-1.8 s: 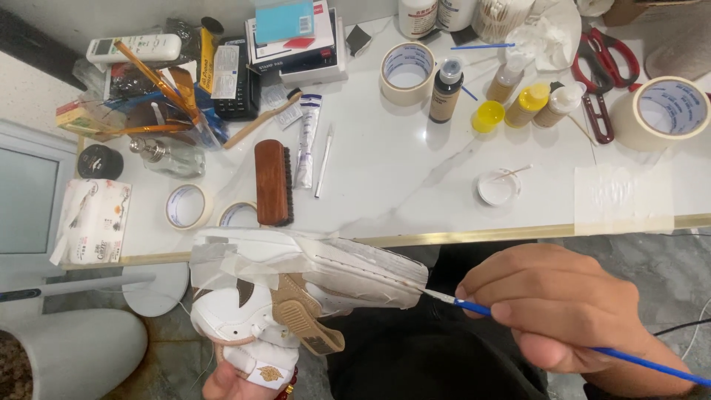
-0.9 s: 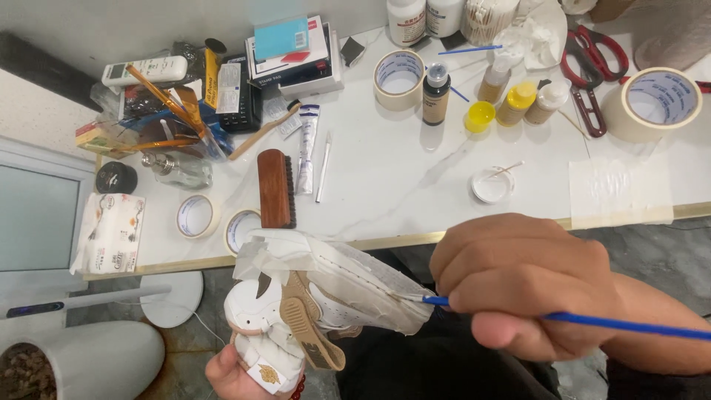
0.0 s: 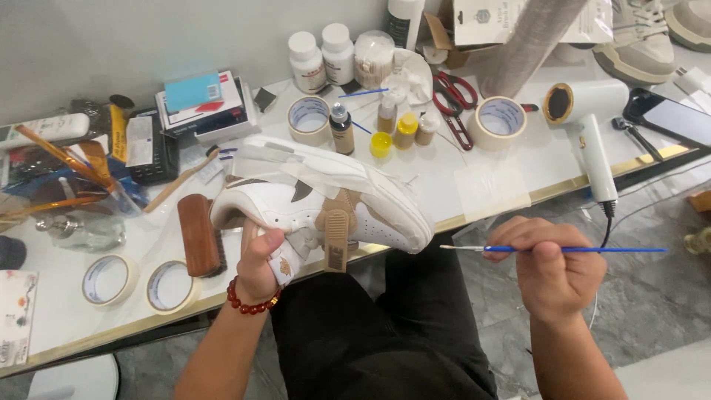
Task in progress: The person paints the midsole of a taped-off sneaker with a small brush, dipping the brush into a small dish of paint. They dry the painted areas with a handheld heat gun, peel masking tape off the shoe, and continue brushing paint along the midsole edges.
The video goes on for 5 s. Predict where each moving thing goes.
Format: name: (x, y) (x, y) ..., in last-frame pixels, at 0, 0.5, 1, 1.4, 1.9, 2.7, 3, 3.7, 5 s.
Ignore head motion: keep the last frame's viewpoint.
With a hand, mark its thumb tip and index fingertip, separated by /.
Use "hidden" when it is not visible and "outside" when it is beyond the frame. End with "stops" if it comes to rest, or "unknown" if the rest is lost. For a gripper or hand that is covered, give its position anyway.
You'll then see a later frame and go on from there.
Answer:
white and tan sneaker: (324, 206) (312, 225) (299, 237) (300, 245) (294, 251) (285, 252) (287, 254) (284, 260) (275, 252)
small blue paintbrush: (553, 249) (499, 247) (474, 238) (465, 241) (462, 274) (453, 243) (455, 241) (455, 255) (447, 304)
left hand: (271, 234)/(295, 194) (279, 278)/(298, 224) (267, 289)/(284, 227) (266, 299)/(283, 232) (261, 312)/(280, 235) (269, 331)/(288, 263) (272, 335)/(292, 268) (261, 329)/(282, 246) (235, 309)/(260, 248)
right hand: (552, 242)/(525, 242) (463, 252)/(453, 251) (439, 246)/(432, 246) (423, 250)/(423, 250) (423, 279)/(420, 268) (419, 244)/(419, 247) (414, 247)/(415, 250) (425, 264)/(422, 264) (427, 322)/(418, 292)

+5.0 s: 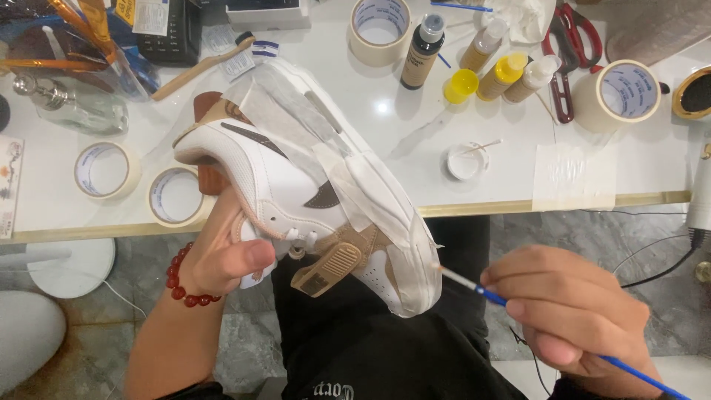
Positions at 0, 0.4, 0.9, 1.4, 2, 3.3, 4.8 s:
white and tan sneaker: (319, 192) (306, 193) (288, 183) (278, 177) (274, 176) (271, 175) (284, 192)
small blue paintbrush: (567, 337) (560, 334) (542, 339) (530, 339) (512, 353) (503, 340) (540, 337)
left hand: (266, 255)/(297, 180) (259, 256)/(285, 175) (214, 235)/(248, 161) (190, 220)/(235, 150) (188, 219)/(228, 142) (129, 188)/(179, 156) (120, 196)/(199, 147)
right hand: (538, 356)/(512, 301) (554, 364)/(513, 308) (563, 376)/(515, 320) (521, 349)/(512, 321) (483, 342)/(508, 340) (489, 334)/(508, 332) (570, 390)/(538, 320)

